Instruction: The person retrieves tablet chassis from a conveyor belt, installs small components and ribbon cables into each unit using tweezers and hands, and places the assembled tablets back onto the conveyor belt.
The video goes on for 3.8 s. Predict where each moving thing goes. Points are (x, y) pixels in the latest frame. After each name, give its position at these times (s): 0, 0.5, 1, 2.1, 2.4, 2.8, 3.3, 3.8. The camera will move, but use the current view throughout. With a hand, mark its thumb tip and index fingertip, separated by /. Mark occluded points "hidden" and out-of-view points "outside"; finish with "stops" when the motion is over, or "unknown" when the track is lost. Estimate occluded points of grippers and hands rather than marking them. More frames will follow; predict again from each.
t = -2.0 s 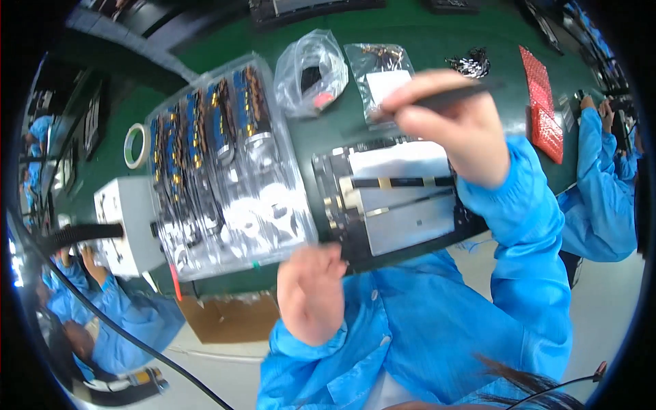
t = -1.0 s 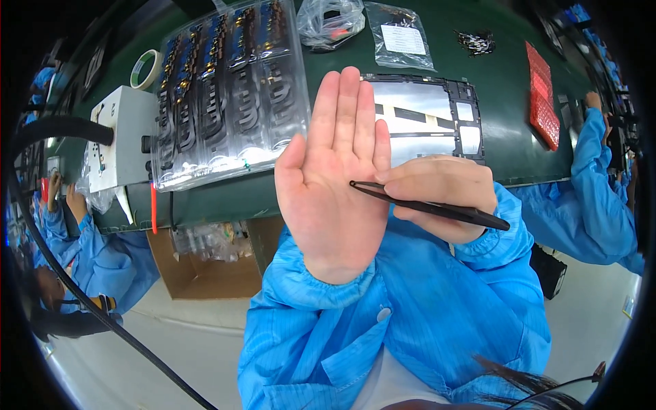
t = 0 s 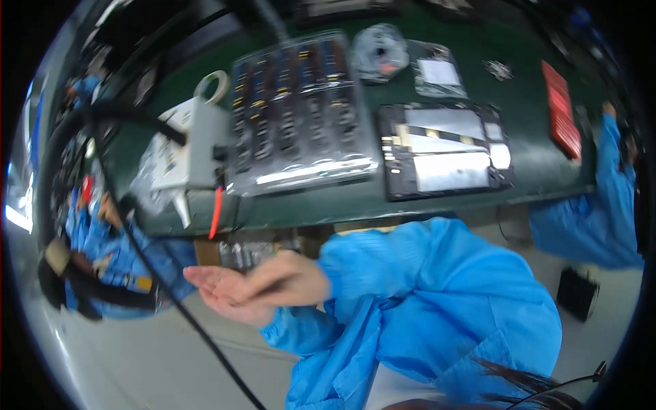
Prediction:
black tweezers: (269, 288) (480, 87) (475, 108) (477, 105) (474, 102) (470, 101) (473, 101) (477, 100)
tiny black ring: (350, 176) (449, 97) hidden hidden hidden hidden hidden hidden
left hand: (201, 292)/(186, 270) (439, 127)/(438, 113) (436, 122)/(439, 105) (439, 121)/(439, 91) (467, 272)/(459, 273) (436, 352)/(430, 344) (442, 334)/(426, 301) (440, 325)/(428, 305)
right hand: (264, 303)/(249, 293) (465, 96)/(459, 91) (458, 113)/(455, 106) (460, 112)/(456, 103) (460, 108)/(455, 101) stops

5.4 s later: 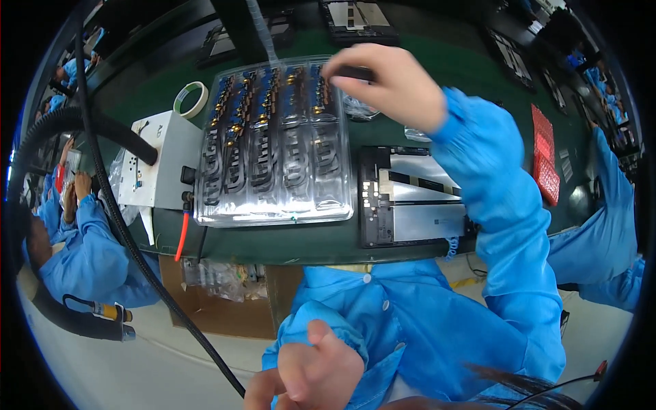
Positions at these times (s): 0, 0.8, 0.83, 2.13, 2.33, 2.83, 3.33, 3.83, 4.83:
black tweezers: (354, 73) (289, 70) (289, 70) (498, 267) (476, 241) (466, 238) (454, 264) (479, 238) (462, 242)
black ribbon cable with blue connector board: hidden hidden hidden (417, 217) (425, 221) (435, 186) (432, 188) (430, 190) (406, 237)
left hand: outside (290, 268)/(259, 212) (290, 266)/(261, 209) (408, 197)/(440, 176) (424, 204)/(447, 180) (425, 217)/(429, 203) (355, 246)/(366, 238) (197, 294)/(198, 298) (398, 241)/(400, 226)
right hand: (347, 83)/(337, 70) (297, 74)/(296, 63) (296, 73)/(295, 63) (461, 248)/(463, 225) (436, 246)/(432, 229) (434, 221)/(430, 203) (428, 234)/(421, 222) (440, 232)/(433, 223) (410, 248)/(409, 235)

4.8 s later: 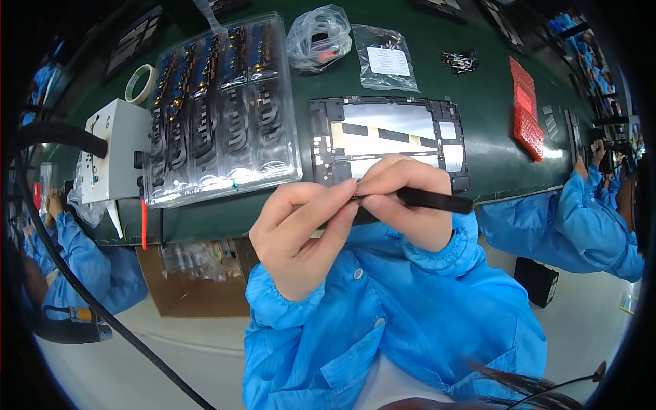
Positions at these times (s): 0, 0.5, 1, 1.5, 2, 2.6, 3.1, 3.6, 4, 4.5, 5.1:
black tweezers: (425, 199) (415, 231) (452, 221) (513, 154) (399, 137) (409, 138) (402, 148) (435, 130) (467, 116) (486, 113) (467, 120)
black ribbon cable with blue connector board: (355, 197) (346, 192) (393, 201) (464, 125) (426, 122) (389, 122) (390, 121) (401, 124) (423, 124) (427, 122) (421, 126)
left hand: (348, 203)/(343, 185) (330, 191)/(328, 181) (219, 192)/(218, 183) (220, 211)/(225, 192) (360, 110)/(372, 60) (359, 120)/(379, 84) (362, 118)/(376, 81) (373, 125)/(391, 81) (380, 142)/(399, 94) (372, 148)/(387, 113) (376, 147)/(386, 117)
right hand: (362, 210)/(358, 195) (351, 215)/(349, 196) (398, 209)/(397, 196) (473, 136)/(471, 125) (402, 118)/(396, 105) (403, 118)/(398, 105) (403, 134)/(395, 109) (431, 116)/(419, 98) (454, 120)/(455, 104) (458, 114)/(454, 101) (451, 120)/(448, 107)

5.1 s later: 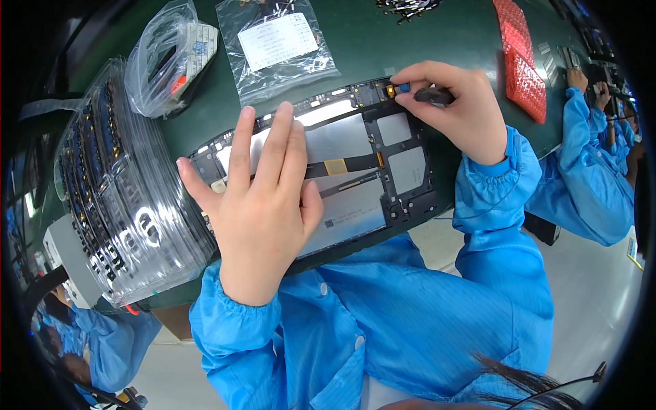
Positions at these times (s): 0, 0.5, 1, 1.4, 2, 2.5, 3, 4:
black tweezers: (434, 96) (427, 93) (444, 84) (339, 134) (353, 123) (337, 110) (342, 111) (350, 112)
black and silver tablet chassis: (316, 176) (316, 176) (316, 176) (316, 176) (309, 205) (315, 215) (505, 400) (280, 239)
black ribbon cable with blue connector board: (367, 105) (365, 104) (324, 107) (324, 107) (324, 107) hidden hidden hidden
left hand: (289, 182)/(295, 132) (304, 184)/(312, 143) (300, 188)/(300, 156) (334, 282)/(353, 245) (320, 276)/(346, 244) (334, 249)/(330, 210) (410, 264)/(474, 291) (356, 233)/(346, 202)
right hand: (407, 99)/(400, 78) (404, 98)/(399, 76) (401, 70)/(390, 49) (336, 119)/(306, 99) (345, 121)/(310, 104) (348, 117)/(315, 96) (534, 47)/outside (363, 104)/(316, 88)

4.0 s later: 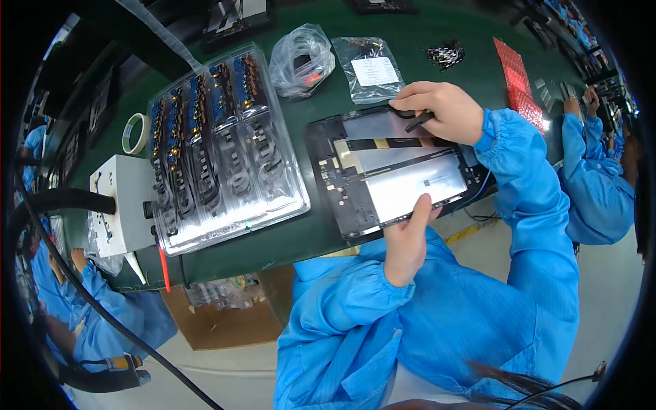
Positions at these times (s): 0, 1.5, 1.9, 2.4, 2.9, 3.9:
black and silver tablet chassis: (395, 169) (509, 19) (510, 10) (505, 4) (505, 4) hidden
black and silver tablet chassis: (237, 17) (237, 17) (237, 17) (237, 17) (187, 15) outside
left hand: (427, 199)/(417, 180) (449, 211)/(467, 171) (458, 219)/(457, 216) (458, 216)/(456, 216) (457, 198)/(460, 197) (440, 158)/(432, 129)
right hand: (427, 116)/(399, 104) (504, 13)/(501, 15) (486, 10)/(487, 18) (484, 7)/(486, 10) (223, 52)/(204, 33) outside

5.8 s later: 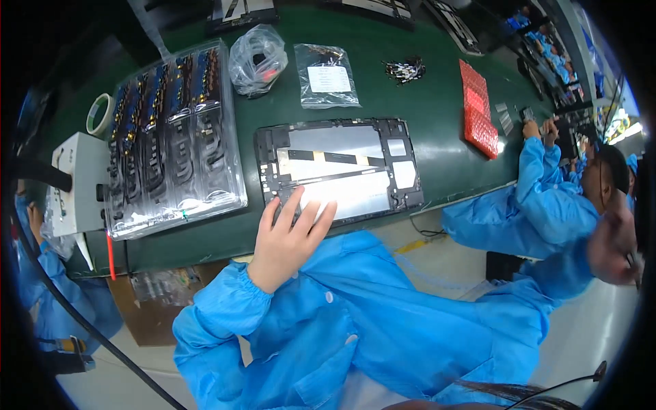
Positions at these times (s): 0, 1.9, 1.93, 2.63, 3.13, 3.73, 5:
black tweezers: hidden (326, 44) (336, 46) (222, 299) (121, 335) (416, 218) (380, 115)
left hand: (312, 223)/(330, 204) (356, 232)/(377, 207) (355, 232)/(377, 207) (155, 299)/(153, 278) (124, 343)/(107, 328) (231, 268)/(223, 237) (330, 150)/(326, 111)

